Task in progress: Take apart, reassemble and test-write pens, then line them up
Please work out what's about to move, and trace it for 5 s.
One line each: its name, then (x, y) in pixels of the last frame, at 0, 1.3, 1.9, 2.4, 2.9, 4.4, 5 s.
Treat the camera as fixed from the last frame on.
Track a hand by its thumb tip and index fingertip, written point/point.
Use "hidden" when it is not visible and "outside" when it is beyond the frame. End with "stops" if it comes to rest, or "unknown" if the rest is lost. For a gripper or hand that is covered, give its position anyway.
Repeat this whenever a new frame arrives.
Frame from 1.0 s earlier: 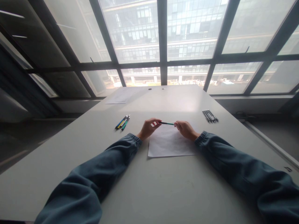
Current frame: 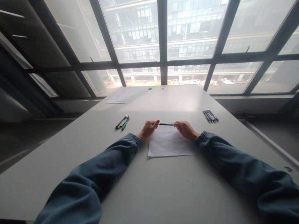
left hand: (159, 120)/(155, 130) (162, 123)/(161, 123) (162, 123)/(161, 123) (157, 119)/(156, 128) (160, 121)/(158, 127) (158, 120)/(156, 129) (160, 121)/(159, 127)

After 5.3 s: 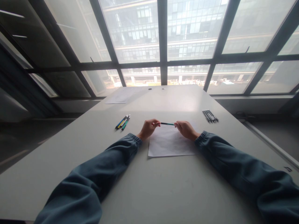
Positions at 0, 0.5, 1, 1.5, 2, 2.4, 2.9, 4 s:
teal pen with black grip: (169, 124) (169, 123) (170, 123) (170, 124) (170, 122) (171, 121) (184, 122) (186, 119)
left hand: (161, 122)/(160, 126) (160, 120)/(159, 125) (161, 122)/(160, 128) (161, 123)/(160, 128) (160, 121)/(160, 126) (162, 125)/(161, 130) (162, 124)/(162, 128) (163, 130)/(166, 129)
right hand: (175, 123)/(176, 129) (173, 125)/(173, 125) (175, 124)/(174, 125) (174, 125)/(174, 126) (175, 123)/(175, 122) (177, 117)/(175, 118) (191, 107)/(187, 116) (191, 108)/(182, 116)

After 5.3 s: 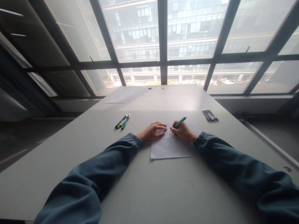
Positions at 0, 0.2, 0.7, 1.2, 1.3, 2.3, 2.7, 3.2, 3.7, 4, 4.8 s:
teal pen with black grip: (178, 124) (178, 124) (180, 123) (177, 127) (175, 128) (168, 125) (169, 123) (168, 120) (178, 115) (200, 115) (202, 119)
left hand: (164, 134)/(168, 131) (165, 134)/(168, 131) (164, 134)/(167, 130) (166, 130)/(167, 124) (166, 131)/(167, 126) (164, 126)/(163, 125) (162, 123)/(161, 122) (158, 119)/(157, 119) (155, 119)/(155, 114) (156, 120)/(158, 121) (158, 123)/(160, 124)
right hand: (170, 128)/(173, 129) (170, 128)/(173, 130) (171, 126)/(174, 128) (172, 127)/(170, 126) (170, 129)/(171, 128) (175, 120)/(172, 120) (175, 120)/(174, 124) (175, 122)/(172, 120) (186, 119)/(185, 119) (206, 120)/(206, 121) (203, 126)/(205, 123)

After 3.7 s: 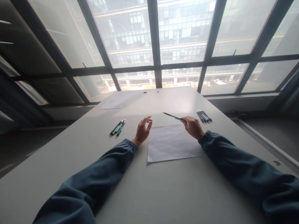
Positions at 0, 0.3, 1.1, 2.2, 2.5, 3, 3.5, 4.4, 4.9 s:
teal pen with black grip: (174, 117) (196, 116) (198, 120) (198, 118) (199, 118) (199, 118) (199, 118) (198, 118) (197, 115)
left hand: (152, 122)/(151, 117) (153, 124)/(155, 124) (155, 127)/(156, 128) (155, 128)/(157, 129) stops
right hand: (182, 121)/(181, 121) (202, 121)/(201, 122) (199, 127)/(200, 124) (201, 123)/(202, 123) (201, 123)/(202, 123) (202, 123)/(203, 123) (201, 123)/(202, 124) (201, 123)/(201, 124) (200, 120)/(200, 121)

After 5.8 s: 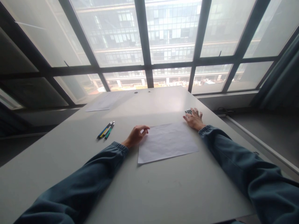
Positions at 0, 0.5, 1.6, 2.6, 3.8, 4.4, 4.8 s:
left hand: (147, 130)/(150, 130) (147, 130)/(150, 130) (147, 130)/(150, 130) (147, 130)/(150, 130) (149, 133)/(152, 132) (116, 125)/(117, 124) (112, 131)/(110, 128)
right hand: (184, 116)/(186, 116) (184, 116)/(186, 116) (185, 116)/(186, 116) (184, 113)/(183, 112) (160, 134)/(157, 130) stops

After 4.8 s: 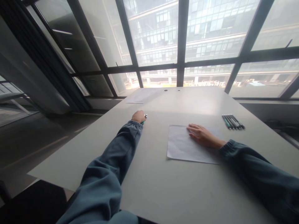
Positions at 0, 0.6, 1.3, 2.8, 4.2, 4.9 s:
teal pen with black grip: (143, 123) (145, 124) (173, 120) (190, 120) stops
left hand: (145, 121)/(144, 118) (146, 122)/(146, 120) (175, 119)/(171, 112) (179, 121)/(177, 120) stops
right hand: (190, 134)/(186, 129) (190, 134)/(187, 128) (192, 130)/(189, 125) (200, 120)/(200, 120) stops

